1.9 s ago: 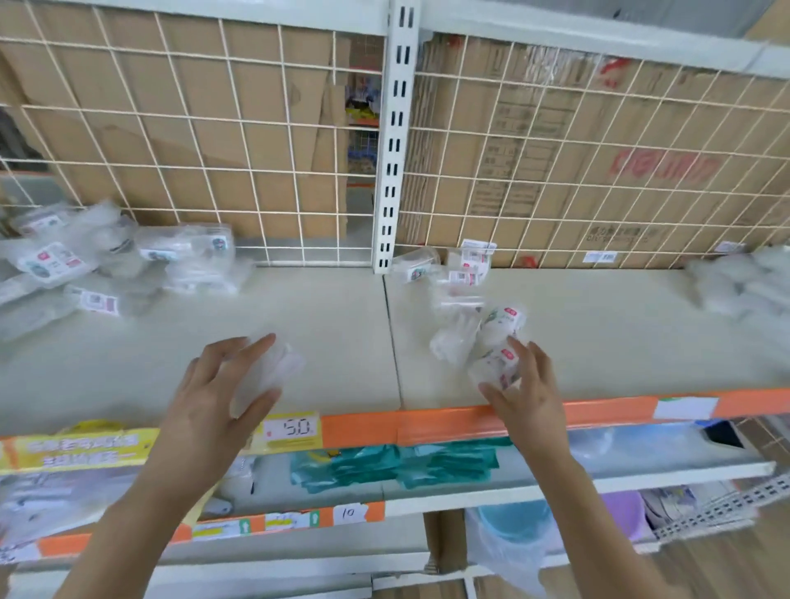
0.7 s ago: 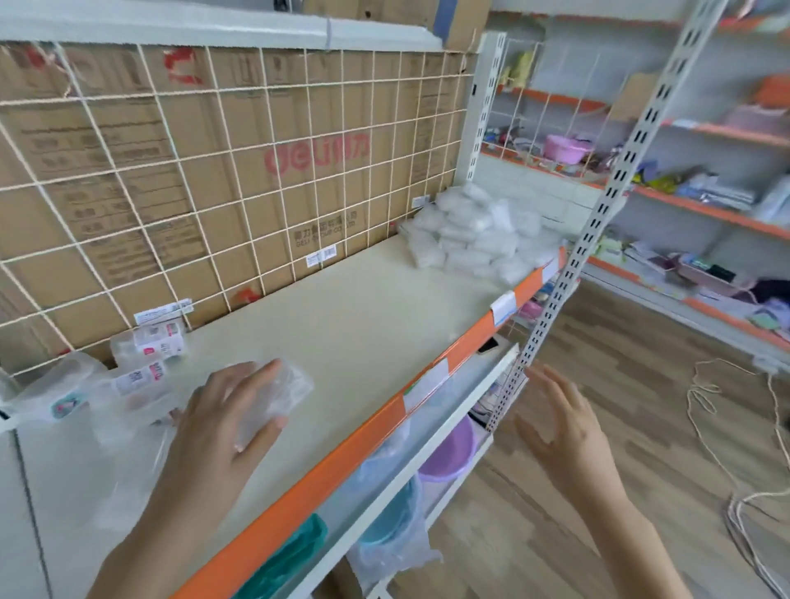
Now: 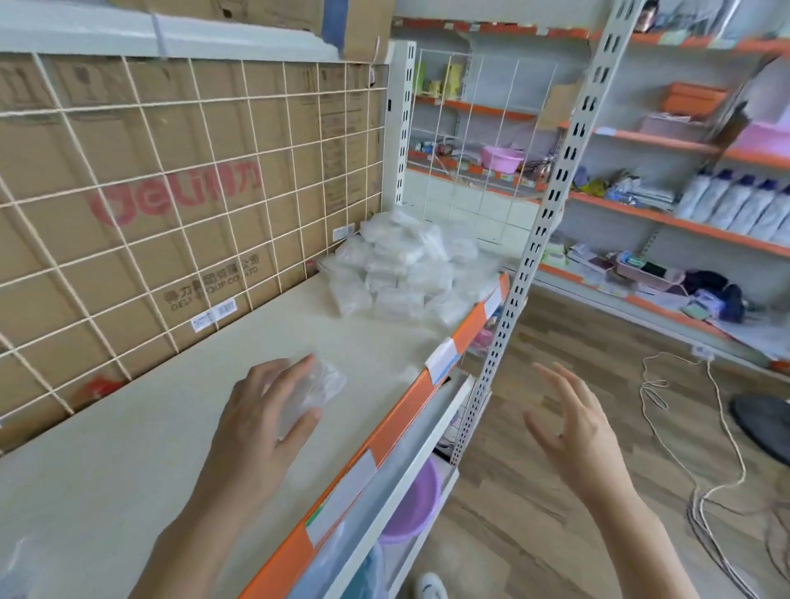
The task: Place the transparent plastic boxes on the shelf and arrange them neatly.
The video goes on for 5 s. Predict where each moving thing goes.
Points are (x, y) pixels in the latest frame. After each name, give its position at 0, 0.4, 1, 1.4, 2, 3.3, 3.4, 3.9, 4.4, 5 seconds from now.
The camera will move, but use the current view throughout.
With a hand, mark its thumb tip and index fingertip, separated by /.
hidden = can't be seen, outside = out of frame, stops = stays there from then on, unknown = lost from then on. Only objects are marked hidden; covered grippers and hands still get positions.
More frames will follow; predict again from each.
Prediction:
clear plastic box: (309, 389) (423, 283) (480, 260) stops
left hand: (317, 407)/(317, 359) (438, 286)/(427, 261) (490, 262)/(477, 256) (477, 263)/(470, 258) (368, 332)/(359, 313) unknown
right hand: (522, 418)/(529, 371) (538, 316)/(540, 283) (552, 284)/(555, 261) (551, 280)/(556, 256) (513, 353)/(517, 317) (106, 563)/(25, 540) outside unknown

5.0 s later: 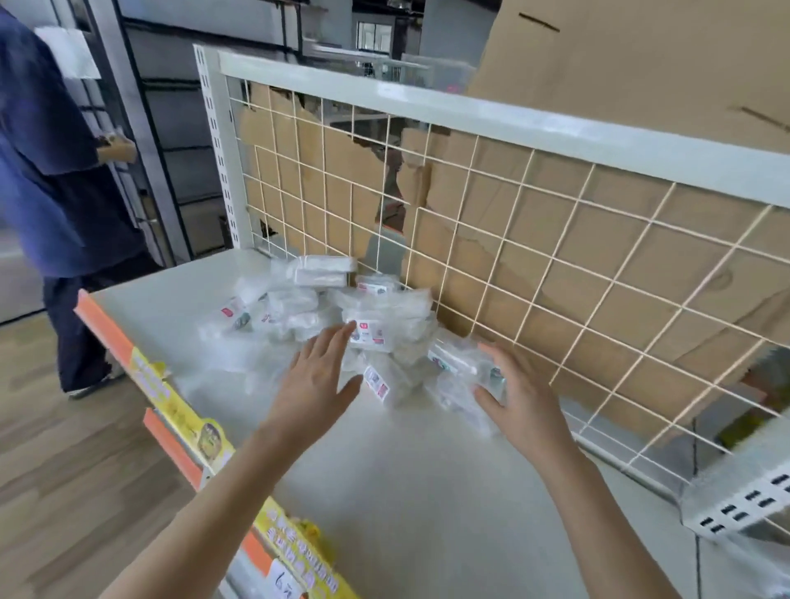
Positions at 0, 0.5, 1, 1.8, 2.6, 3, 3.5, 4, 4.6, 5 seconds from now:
clear box with large printed label: (368, 332) (369, 328) (324, 422) outside outside outside hidden hidden hidden hidden
clear box with teal-marked label: (465, 359) (455, 350) (586, 520) outside outside stops
left hand: (359, 375)/(351, 320) (372, 352)/(371, 299) (324, 463)/(336, 376) outside outside outside unknown
right hand: (474, 386)/(478, 349) (454, 376)/(457, 335) (569, 544)/(598, 485) outside outside unknown

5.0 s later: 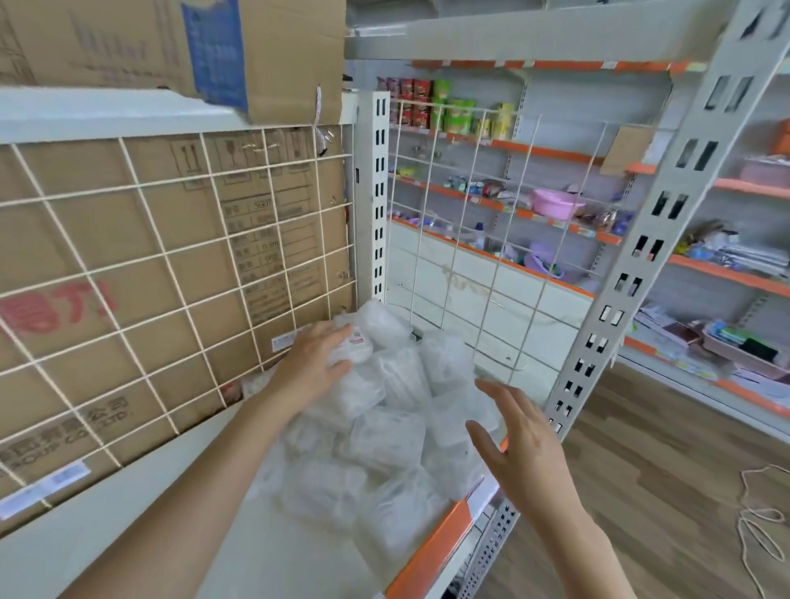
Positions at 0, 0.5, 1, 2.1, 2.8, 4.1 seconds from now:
left hand: (347, 356)/(349, 319) (257, 449)/(267, 397) outside unknown
right hand: (466, 419)/(470, 382) (449, 473)/(454, 428) outside unknown

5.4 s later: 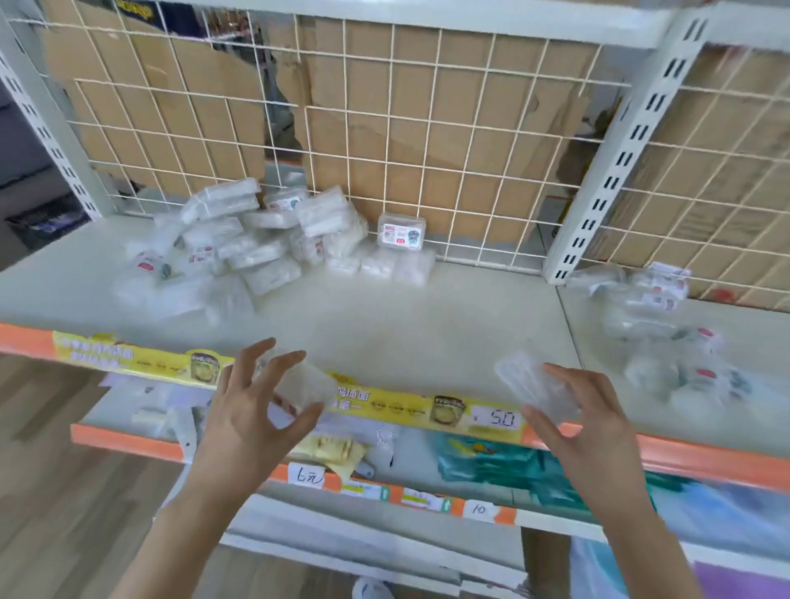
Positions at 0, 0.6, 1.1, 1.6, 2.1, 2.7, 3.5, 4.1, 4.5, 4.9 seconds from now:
small clear box with barcode label: (294, 388) (421, 399) (642, 390) (771, 357) (730, 313) hidden hidden hidden hidden hidden
clear rectangular plastic box: (536, 385) (740, 477) outside outside outside outside outside outside outside outside
left hand: (321, 404)/(309, 353) (447, 420)/(428, 368) (685, 411)/(651, 360) outside/(764, 334) (761, 325)/(746, 290) outside outside outside outside outside
right hand: (526, 413)/(541, 371) (719, 512)/(762, 470) outside outside outside outside outside outside outside outside

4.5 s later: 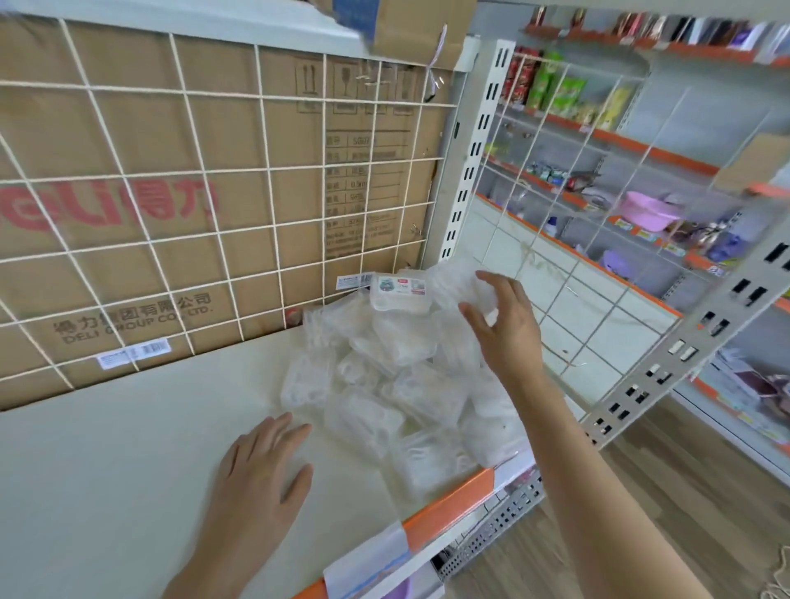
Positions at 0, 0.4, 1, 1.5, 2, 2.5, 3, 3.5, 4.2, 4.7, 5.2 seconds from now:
clear rectangular plastic box: (460, 288) (442, 281) stops
left hand: (305, 466)/(306, 437) (300, 467)/(304, 438) (287, 514)/(278, 456) outside unknown
right hand: (464, 303)/(476, 276) (446, 299)/(455, 268) (525, 441)/(525, 403) (388, 586)/(371, 520) outside unknown

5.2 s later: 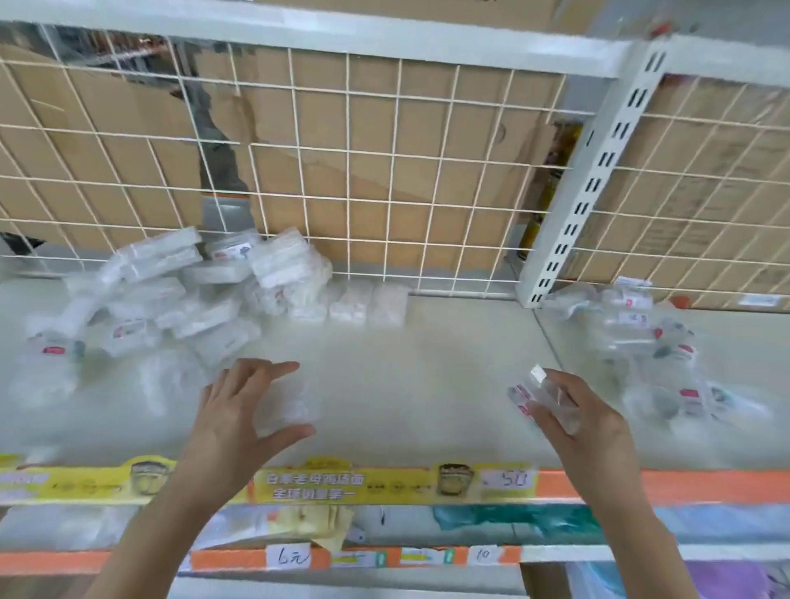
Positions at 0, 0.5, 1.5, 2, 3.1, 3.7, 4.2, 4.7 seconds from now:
small clear plastic box: (284, 404) (599, 486) outside outside outside outside stops
clear box with red-and-teal label: (543, 398) outside outside outside outside outside stops
left hand: (315, 423)/(300, 367) (650, 528)/(602, 449) outside outside outside outside outside outside
right hand: (523, 401)/(537, 379) outside outside outside outside outside outside outside

